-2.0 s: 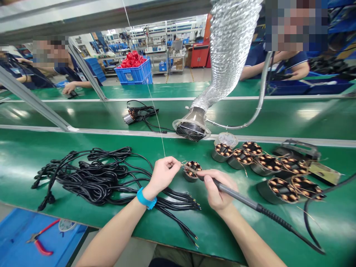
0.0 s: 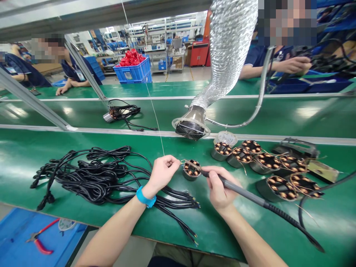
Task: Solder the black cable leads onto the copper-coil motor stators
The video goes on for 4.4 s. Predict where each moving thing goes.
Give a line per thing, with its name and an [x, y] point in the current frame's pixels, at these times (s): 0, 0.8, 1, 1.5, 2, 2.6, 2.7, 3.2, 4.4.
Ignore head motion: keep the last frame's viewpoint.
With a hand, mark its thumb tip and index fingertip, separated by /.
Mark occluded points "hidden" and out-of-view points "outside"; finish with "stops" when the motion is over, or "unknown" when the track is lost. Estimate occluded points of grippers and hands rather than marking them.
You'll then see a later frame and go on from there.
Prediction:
soldering iron: [231, 186] [197, 174] [196, 174] [196, 182] [204, 174] [228, 194] [228, 198] [222, 201] [230, 197]
right hand: [211, 171]/[203, 170] [189, 164]/[186, 151] [189, 165]/[185, 154] [187, 170]/[182, 160] [191, 165]/[193, 153] [212, 177]/[204, 173] [213, 181]/[203, 179] [204, 182]/[196, 181] [215, 179]/[204, 177]

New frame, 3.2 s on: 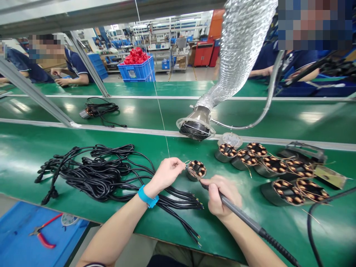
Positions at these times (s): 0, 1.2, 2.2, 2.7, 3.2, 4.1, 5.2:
soldering iron: [229, 204] [237, 199] [244, 202] [245, 198] [237, 168] [217, 184] [213, 182]
copper-coil motor stator: [196, 171] [196, 171] [196, 171] [196, 171] [182, 163] [173, 140] [173, 139]
copper-coil motor stator: [226, 153] [226, 153] [226, 153] [226, 153] [225, 152] [200, 169] [197, 171]
black power cable: [147, 170] [147, 170] [147, 168] [146, 169] [142, 156] [143, 159] [149, 159]
thin solder wire: [158, 100] [159, 100] [156, 91] [157, 92] [154, 91] [152, 83] [154, 84]
left hand: [187, 164]/[184, 171] [188, 164]/[184, 170] [190, 163]/[186, 168] [189, 161]/[187, 167] [178, 146]/[175, 152] [176, 146]/[178, 151] [193, 159]/[188, 165]
right hand: [210, 184]/[202, 183] [221, 181]/[210, 179] [227, 180]/[215, 178] [233, 176]/[224, 168] [239, 153]/[236, 147] [207, 176]/[207, 168] [196, 180]/[203, 166]

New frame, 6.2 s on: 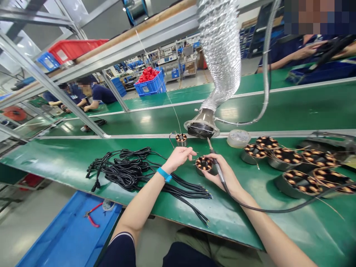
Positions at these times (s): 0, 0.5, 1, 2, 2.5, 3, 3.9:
soldering iron: [218, 168] [218, 171] [216, 165] [209, 161] [205, 167] [209, 166] [219, 169]
copper-coil motor stator: [205, 165] [204, 165] [202, 160] [198, 161] stops
black power cable: hidden [154, 178] [143, 170] [156, 164] [158, 164] stops
thin solder wire: [170, 100] [160, 110] [175, 95] [164, 101] [164, 102] [164, 104] [166, 100]
left hand: [193, 149]/[195, 158] [191, 187]/[188, 185] [183, 154]/[184, 152] [192, 157]/[191, 161] [193, 161]/[191, 163] [193, 162]/[192, 165] [188, 151]/[187, 154]
right hand: [204, 170]/[206, 157] [202, 169]/[207, 158] [200, 165]/[204, 154] [194, 157]/[199, 150] [191, 163]/[192, 154] [197, 159]/[198, 154] [206, 158]/[200, 163]

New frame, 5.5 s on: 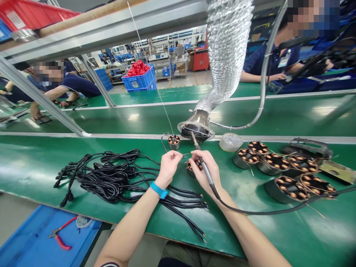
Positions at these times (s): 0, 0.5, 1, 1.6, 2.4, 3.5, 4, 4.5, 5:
soldering iron: [205, 168] [204, 165] [205, 163] [207, 169] [213, 171] [231, 175] [219, 176] [201, 171] [201, 174]
left hand: [182, 155]/[182, 158] [182, 156]/[182, 159] [182, 157]/[181, 161] [185, 160]/[184, 164] [186, 158]/[183, 163] [185, 158]/[183, 162] [185, 158]/[183, 162] [187, 159]/[185, 164] [189, 162]/[187, 166]
right hand: [192, 159]/[191, 154] [191, 161]/[190, 152] [190, 162]/[192, 151] [193, 159]/[193, 152] [202, 159]/[198, 153] [212, 163]/[203, 166] [205, 162]/[198, 159] [194, 162]/[188, 154] [194, 164]/[187, 156]

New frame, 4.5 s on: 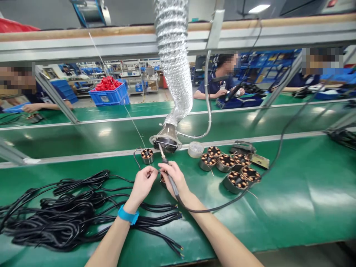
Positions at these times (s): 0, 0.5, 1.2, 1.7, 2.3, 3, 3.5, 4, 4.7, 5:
soldering iron: [171, 180] [171, 183] [172, 185] [174, 185] [175, 182] [181, 179] [195, 190] [193, 188] [197, 189] [197, 189]
right hand: [164, 172]/[158, 165] [164, 174]/[157, 168] [166, 177]/[159, 171] [165, 180]/[162, 173] [166, 177]/[162, 172] [170, 172]/[170, 164] [178, 179]/[173, 185] [177, 177]/[172, 185] [181, 177]/[175, 183] [181, 177]/[175, 182]

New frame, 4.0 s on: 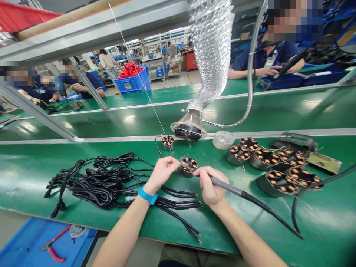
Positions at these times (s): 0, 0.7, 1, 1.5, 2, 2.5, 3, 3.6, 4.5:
soldering iron: [220, 183] [226, 185] [226, 186] [229, 186] [232, 187] [231, 187] [230, 187] stops
thin solder wire: [150, 100] [150, 101] [150, 101] [149, 100] [145, 96] [145, 96] [144, 97] [140, 98] [139, 98]
left hand: [181, 163]/[179, 168] [182, 163]/[179, 168] [182, 162]/[179, 168] [180, 164]/[176, 166] [176, 159]/[173, 161] [176, 159]/[176, 165] [182, 161]/[179, 163] [179, 158]/[177, 163] [180, 158]/[176, 162]
right hand: [202, 169]/[195, 176] [206, 170]/[198, 174] [207, 169]/[198, 174] [209, 169]/[200, 173] stops

